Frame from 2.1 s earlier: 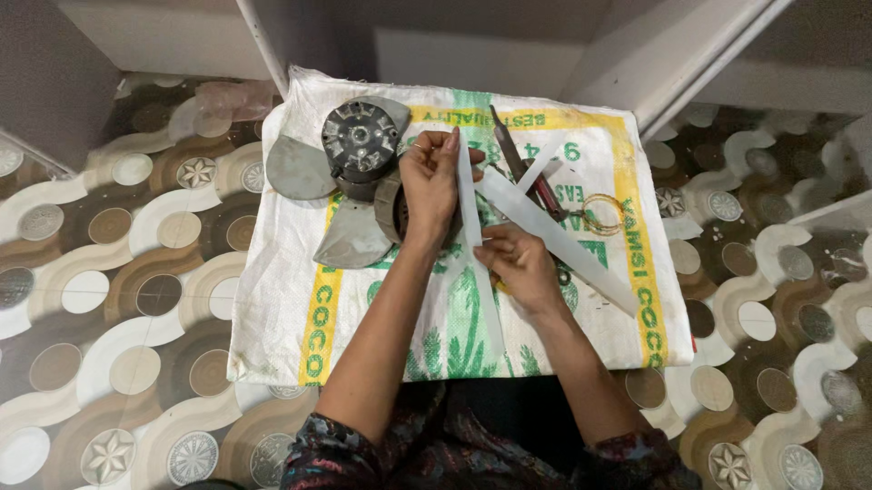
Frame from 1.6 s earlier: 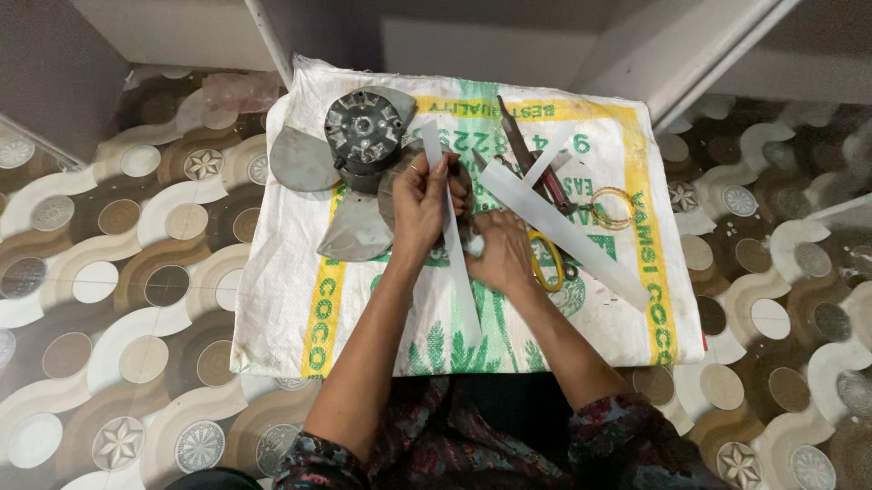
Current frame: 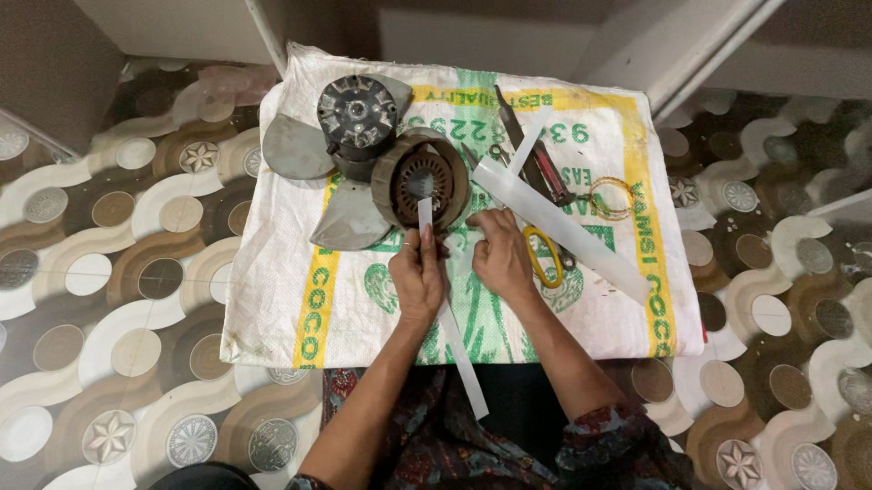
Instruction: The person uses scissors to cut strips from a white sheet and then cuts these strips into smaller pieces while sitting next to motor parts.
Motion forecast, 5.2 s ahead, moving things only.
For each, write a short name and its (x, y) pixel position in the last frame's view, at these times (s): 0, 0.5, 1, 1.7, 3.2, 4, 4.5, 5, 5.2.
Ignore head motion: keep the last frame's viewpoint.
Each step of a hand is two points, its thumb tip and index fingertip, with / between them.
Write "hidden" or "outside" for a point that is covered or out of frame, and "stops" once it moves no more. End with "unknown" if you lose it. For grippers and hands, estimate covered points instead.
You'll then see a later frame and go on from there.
long white plastic strip: (447, 313) (444, 320) (445, 321) (445, 324) (490, 255) (495, 222) (485, 220) (487, 194) (507, 191)
second white plastic strip: (523, 151) (523, 151) (523, 151) (481, 171) (487, 224) (493, 229) (479, 237) (473, 215) (493, 209)
left hand: (428, 231)/(436, 249) (440, 234)/(446, 251) (435, 231)/(443, 249) (437, 237)/(449, 238) (459, 176)/(463, 177) (454, 200)/(449, 178) (418, 157)/(422, 158) (370, 166)/(373, 173) (398, 203)/(397, 196)
right hand: (488, 243)/(472, 221) (495, 231)/(493, 212) (479, 228)/(502, 216) (469, 260)/(493, 256) (480, 164)/(487, 157) (467, 189)/(473, 185) (454, 228)/(455, 204) (477, 208)/(476, 186) (494, 211)/(491, 190)

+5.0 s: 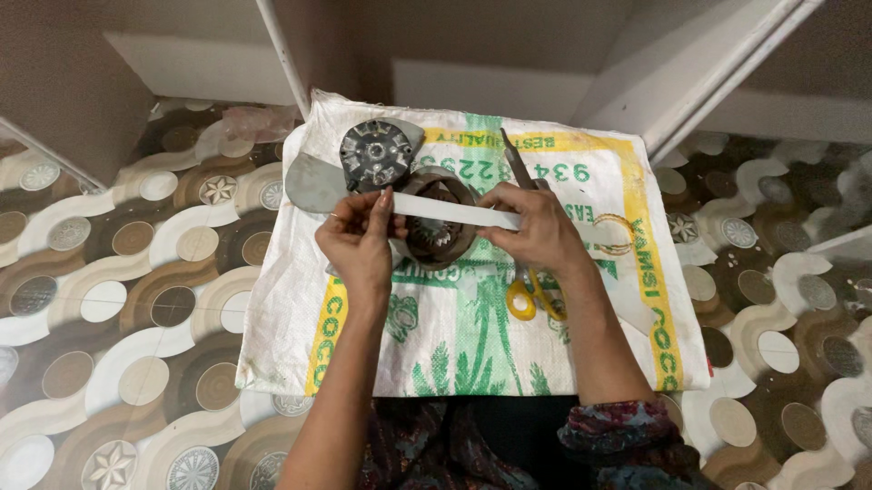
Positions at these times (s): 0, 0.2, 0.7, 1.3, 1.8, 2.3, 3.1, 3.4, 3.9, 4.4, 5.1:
long white plastic strip: (493, 218) (511, 216) (542, 205) (557, 206) (545, 198) (507, 199) (524, 197) (538, 189) (532, 190) (542, 183) (573, 195)
second white plastic strip: (493, 218) (511, 216) (542, 205) (557, 206) (545, 198) (507, 199) (524, 197) (538, 189) (532, 190) (542, 183) (573, 195)
left hand: (387, 191)/(388, 198) (410, 226)/(408, 220) (449, 245)/(451, 241) (461, 264)/(462, 256) (450, 263)/(456, 262) (442, 256)/(446, 262) (452, 259)/(458, 260) (461, 262)/(465, 259) (466, 262)/(471, 258) (461, 262)/(466, 257) (461, 263)/(462, 254)
right hand: (483, 231)/(482, 211) (499, 235)/(496, 215) (491, 265)/(494, 246) (477, 253)/(475, 245) (465, 256)/(464, 247) (464, 285)/(479, 269) (494, 260)/(490, 253) (484, 253)/(489, 248) (476, 250)/(480, 248) (486, 252)/(488, 245) (476, 249)/(476, 252)

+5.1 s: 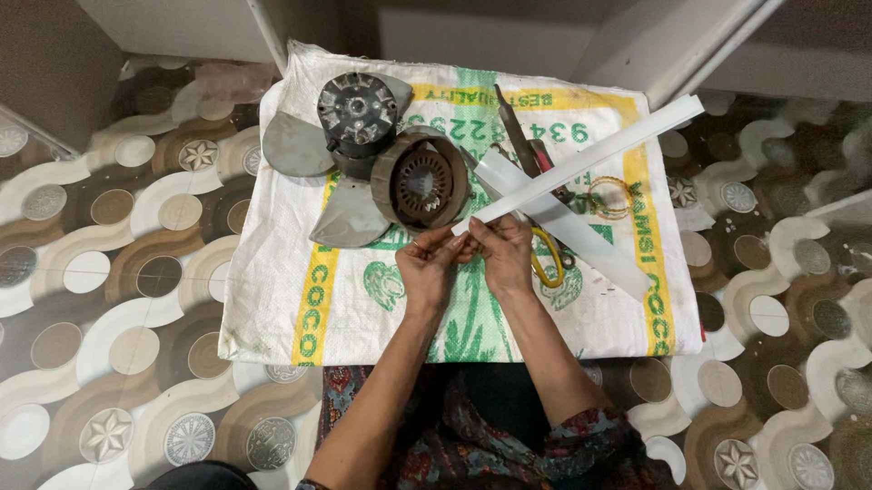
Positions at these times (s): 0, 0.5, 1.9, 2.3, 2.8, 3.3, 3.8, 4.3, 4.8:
long white plastic strip: (578, 163) (567, 167) (531, 160) (506, 167) (514, 139) (512, 82) (514, 144) (543, 134) (545, 137)
second white plastic strip: (578, 163) (567, 167) (531, 160) (506, 167) (514, 139) (512, 82) (514, 144) (543, 134) (545, 137)
yellow-handled scissors: (537, 245) (537, 245) (537, 245) (517, 244) (530, 301) (532, 288) (516, 248) stops
left hand: (458, 237)/(459, 227) (457, 232)/(460, 225) (450, 229)/(452, 233) (450, 227)/(453, 228) (441, 213)/(443, 211) (441, 178)/(443, 178) (457, 187)/(459, 187) stops
right hand: (474, 222)/(474, 224) (473, 224)/(473, 224) (490, 235)/(494, 228) (517, 272)/(525, 240) (552, 327)/(537, 286) (565, 327)/(542, 289) (549, 292)/(525, 258) (548, 284)/(524, 261) (547, 281)/(523, 257)

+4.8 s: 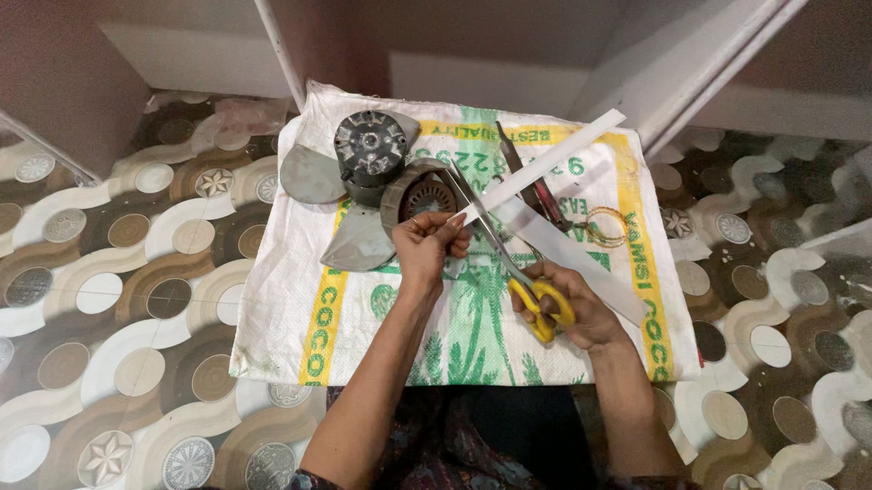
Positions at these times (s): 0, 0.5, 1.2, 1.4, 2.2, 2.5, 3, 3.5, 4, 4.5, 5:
long white plastic strip: (541, 166) (540, 167) (544, 174) (546, 174) (533, 166) (524, 171) (526, 175) (524, 178) (526, 200) (533, 195) (543, 181)
second white plastic strip: (541, 166) (540, 167) (544, 174) (546, 174) (533, 166) (524, 171) (526, 175) (524, 178) (526, 200) (533, 195) (543, 181)

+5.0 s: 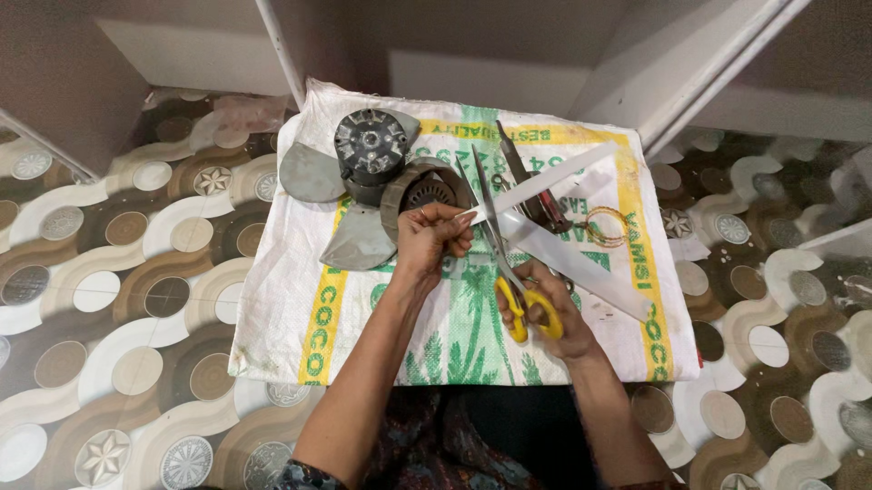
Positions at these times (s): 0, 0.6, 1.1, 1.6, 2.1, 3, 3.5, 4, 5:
long white plastic strip: (542, 181) (548, 185) (539, 188) (509, 184) (533, 199) (540, 185) (541, 188) (548, 183) (544, 190)
second white plastic strip: (542, 181) (544, 184) (537, 187) (509, 184) (533, 199) (540, 187) (544, 200) (539, 183) (529, 185)
right hand: (534, 312)/(509, 279) (535, 312)/(511, 282) (523, 306)/(504, 285) (514, 307)/(502, 286) (519, 307)/(505, 287) (526, 311)/(507, 283) (522, 324)/(505, 283) (519, 315)/(506, 281) (523, 311)/(507, 288)

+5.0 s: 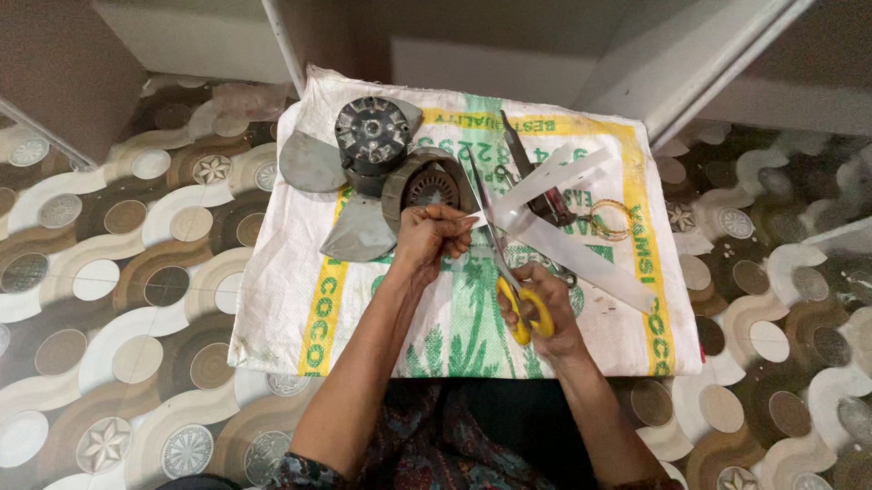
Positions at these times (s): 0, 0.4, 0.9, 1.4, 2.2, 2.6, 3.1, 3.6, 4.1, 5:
long white plastic strip: (549, 182) (555, 180) (533, 187) (533, 187) (515, 167) (553, 155) (552, 160) (531, 166) (549, 185) (565, 173)
second white plastic strip: (534, 177) (530, 176) (526, 174) (526, 174) (515, 167) (552, 155) (556, 163) (533, 169) (548, 185) (566, 173)
small white plastic piece: hidden hidden (464, 208) (462, 215) (462, 234) (454, 233) (454, 232) (455, 232) (456, 231) hidden
left hand: (468, 221)/(470, 220) (468, 217)/(470, 219) (462, 209)/(463, 212) (458, 214)/(459, 221) (466, 236)/(461, 223) (462, 240)/(451, 225) (455, 253)/(453, 249) (453, 255)/(449, 250) (456, 226)/(453, 228) (450, 243)/(445, 237)
right hand: (526, 304)/(509, 281) (519, 295)/(505, 274) (499, 283)/(507, 276) (489, 291)/(509, 268) (485, 198)/(501, 201) (514, 183)/(519, 190) (508, 190)/(512, 196) (486, 208)/(492, 210) (508, 201)/(514, 197) (507, 202)/(518, 184)

